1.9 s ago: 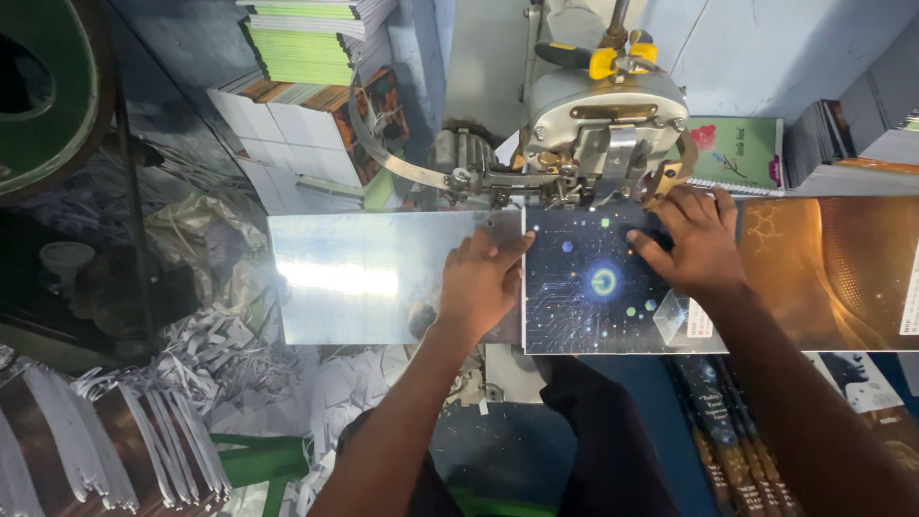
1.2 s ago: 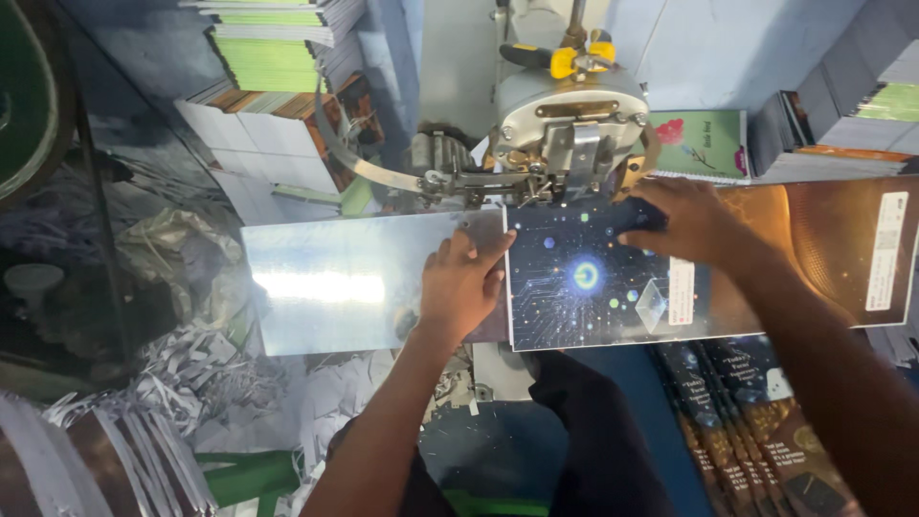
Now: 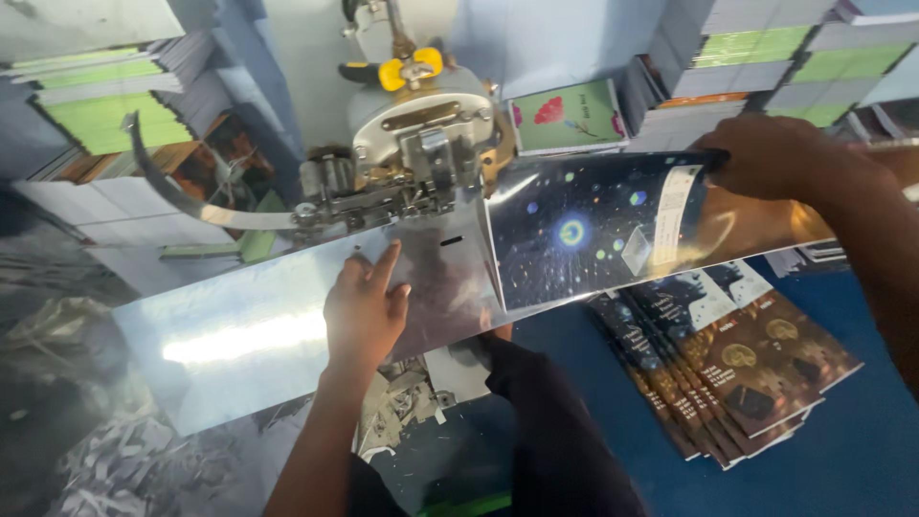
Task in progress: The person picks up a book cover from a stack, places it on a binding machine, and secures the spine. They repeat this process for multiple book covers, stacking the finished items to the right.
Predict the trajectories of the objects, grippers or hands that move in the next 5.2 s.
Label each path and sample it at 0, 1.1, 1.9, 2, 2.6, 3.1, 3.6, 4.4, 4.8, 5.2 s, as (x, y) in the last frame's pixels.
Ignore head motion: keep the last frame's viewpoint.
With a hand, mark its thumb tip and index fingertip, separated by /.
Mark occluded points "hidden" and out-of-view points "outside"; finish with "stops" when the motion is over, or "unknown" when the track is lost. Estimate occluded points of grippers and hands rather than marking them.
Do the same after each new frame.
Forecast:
blue and brown printed book cover: (704, 223) (839, 281) (745, 320) (745, 320) (745, 320) (745, 320) (745, 320) (745, 320) hidden hidden
left hand: (406, 291)/(396, 246) (402, 294)/(392, 248) (403, 292)/(393, 247) (404, 292)/(392, 247) (391, 294)/(385, 257) (327, 314)/(329, 314) (241, 360)/(235, 345) outside outside outside
right hand: (709, 173)/(699, 157) (792, 310)/(776, 284) (747, 272)/(751, 273) (744, 250)/(750, 250) (606, 221)/(615, 220) (444, 283)/(444, 265) (320, 309)/(291, 268) (271, 293)/(269, 242) stops

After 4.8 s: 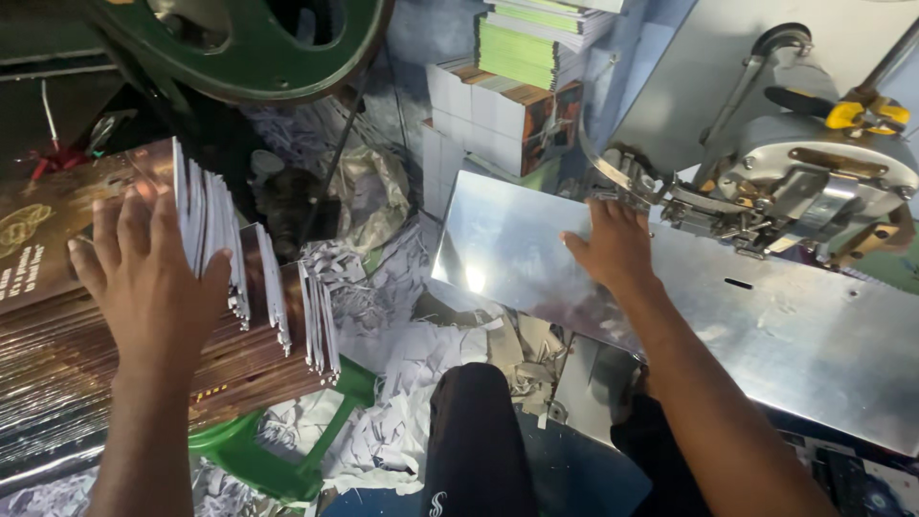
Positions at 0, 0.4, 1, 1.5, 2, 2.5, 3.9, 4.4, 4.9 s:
blue and brown printed book cover: (36, 233) (26, 236) (97, 241) (172, 247) (191, 247) (200, 245) (365, 258) (397, 252) (408, 218)
left hand: (224, 260)/(165, 196) (187, 259)/(154, 235) (300, 265)/(280, 237) (425, 289)/(401, 242) (342, 165)/(320, 140) (335, 179)/(315, 161) (221, 155)/(167, 159) (180, 170)/(176, 190) (120, 165)/(128, 126)
right hand: (564, 237)/(589, 198) (565, 237)/(590, 198) (537, 223)/(562, 188) (417, 237)/(401, 241) (442, 241)/(423, 229) (442, 245)/(425, 238) (581, 304)/(565, 315) (607, 315)/(596, 299) (616, 297)/(606, 301)

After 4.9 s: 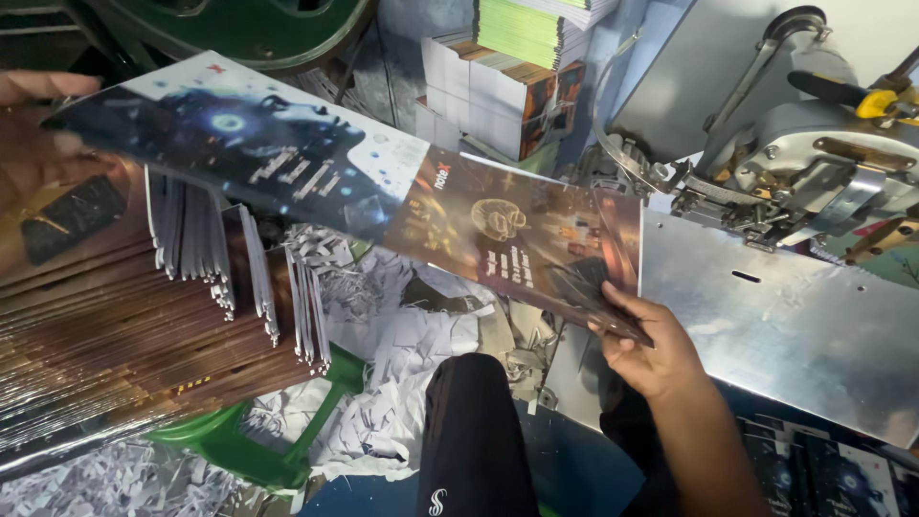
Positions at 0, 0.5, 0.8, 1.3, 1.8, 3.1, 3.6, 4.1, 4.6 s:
blue and brown printed book cover: (402, 201) (401, 228) (388, 221) (367, 170) (368, 126) (461, 224) (501, 239) (541, 250) (565, 255)
left hand: (75, 136)/(85, 92) (109, 94)/(124, 68) (110, 74)/(111, 45) (129, 40)/(127, 17) (195, 38)/(196, 18) (316, 115)/(318, 102) (365, 133)/(371, 124) (400, 142)/(404, 133) (420, 149)/(424, 138)
right hand: (613, 287)/(602, 292) (654, 290)/(603, 306) (698, 294)/(654, 320) (639, 306)/(615, 302) (602, 251)/(587, 247) (669, 237)/(670, 265) (724, 253)/(726, 288) (770, 268)/(767, 298) (795, 284)/(811, 248)

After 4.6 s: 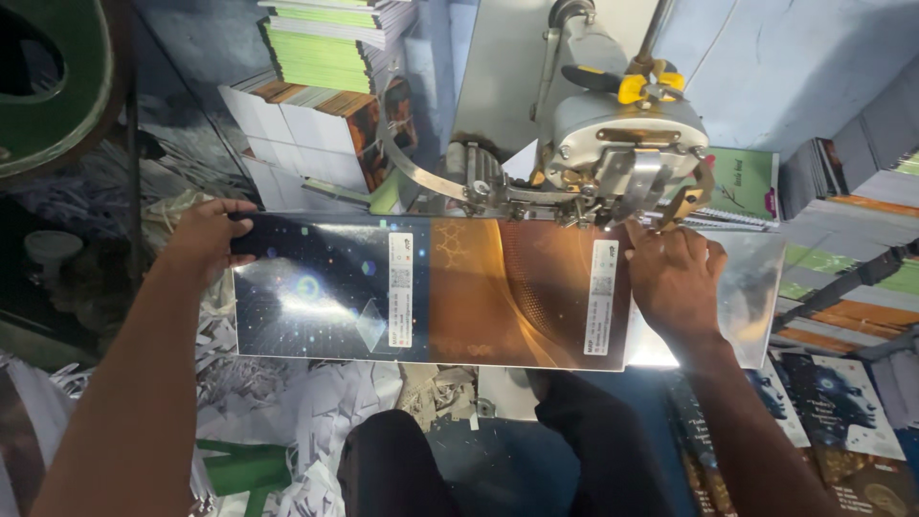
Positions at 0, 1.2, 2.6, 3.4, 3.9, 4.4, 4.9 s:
blue and brown printed book cover: (429, 292) (464, 292) (541, 294) (561, 291) (593, 296) (624, 295) (648, 298)
left hand: (250, 224)/(252, 211) (287, 223)/(279, 208) (365, 229)/(357, 210) (383, 227)/(359, 206) (410, 237)/(404, 226) (429, 255)/(435, 233) (451, 260)/(464, 236)
right hand: (631, 257)/(632, 221) (667, 260)/(672, 226) (748, 262)/(749, 225) (750, 247)/(766, 229) (634, 249)/(645, 217) (664, 250)/(676, 221) (598, 258)/(618, 221)

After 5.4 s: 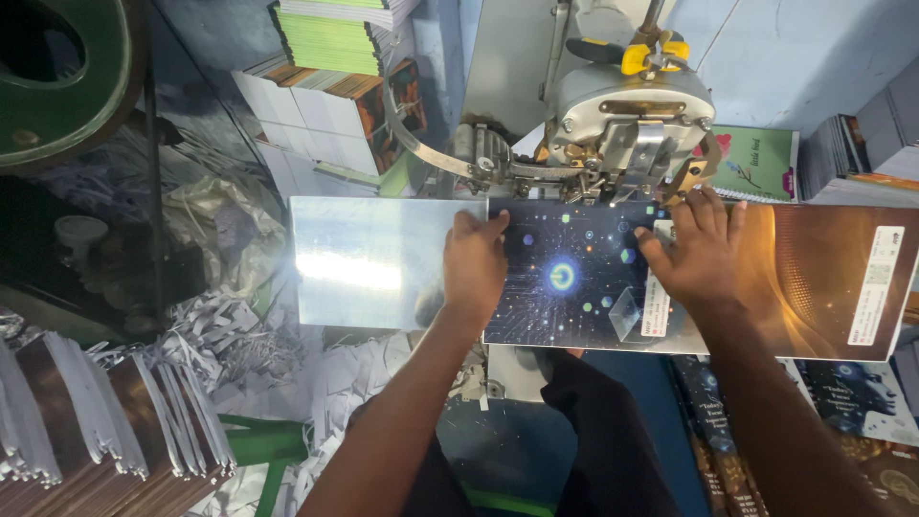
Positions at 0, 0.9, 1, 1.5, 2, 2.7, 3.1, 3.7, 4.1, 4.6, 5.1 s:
blue and brown printed book cover: (696, 280) (732, 279) (740, 280) (759, 283) (770, 278) (773, 283) (783, 288) outside outside outside (827, 442)
left hand: (496, 234)/(508, 215) (537, 244)/(543, 216) (543, 252)/(546, 219) (558, 269)/(564, 224) (566, 267)/(577, 220) (566, 268)/(576, 221) (571, 269)/(576, 221) (574, 276)/(573, 230) (571, 278)/(571, 229) stops
right hand: (639, 235)/(669, 204) (617, 247)/(637, 195) (623, 246)/(645, 192) (644, 247)/(671, 202) (652, 245)/(678, 197) (779, 262)/(741, 207) (789, 257)/(771, 204) outside outside outside (845, 469)/(864, 457)

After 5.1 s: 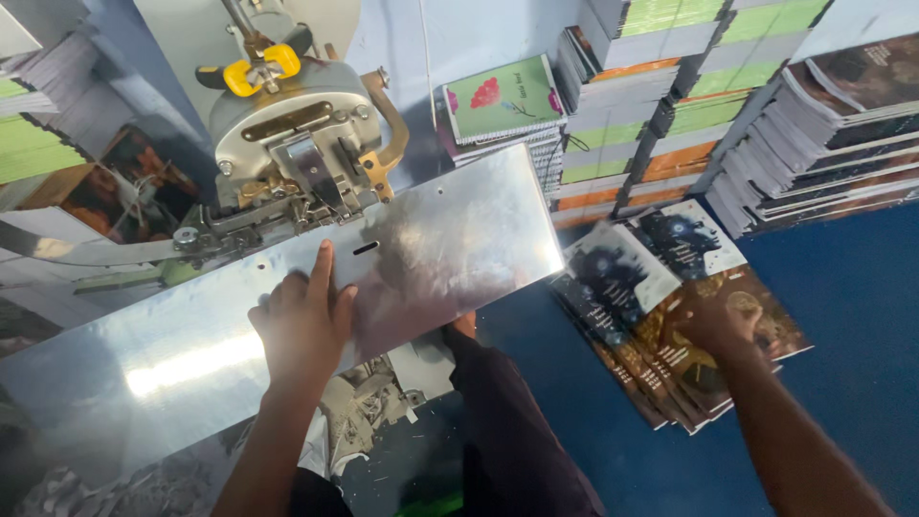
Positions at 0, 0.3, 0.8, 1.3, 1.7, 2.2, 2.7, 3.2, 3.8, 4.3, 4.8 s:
left hand: (351, 294)/(324, 246) (352, 292)/(323, 244) (355, 289)/(323, 242) (325, 308)/(326, 301) (269, 345)/(266, 333) (205, 377)/(174, 349) (105, 438)/(58, 410) outside outside outside outside
right hand: (675, 328)/(686, 311) (677, 302)/(682, 300) (657, 233)/(669, 243) (529, 216)/(547, 224) (394, 281)/(380, 265) (249, 327)/(225, 293) (183, 328)/(150, 267) (187, 328)/(166, 270) stops

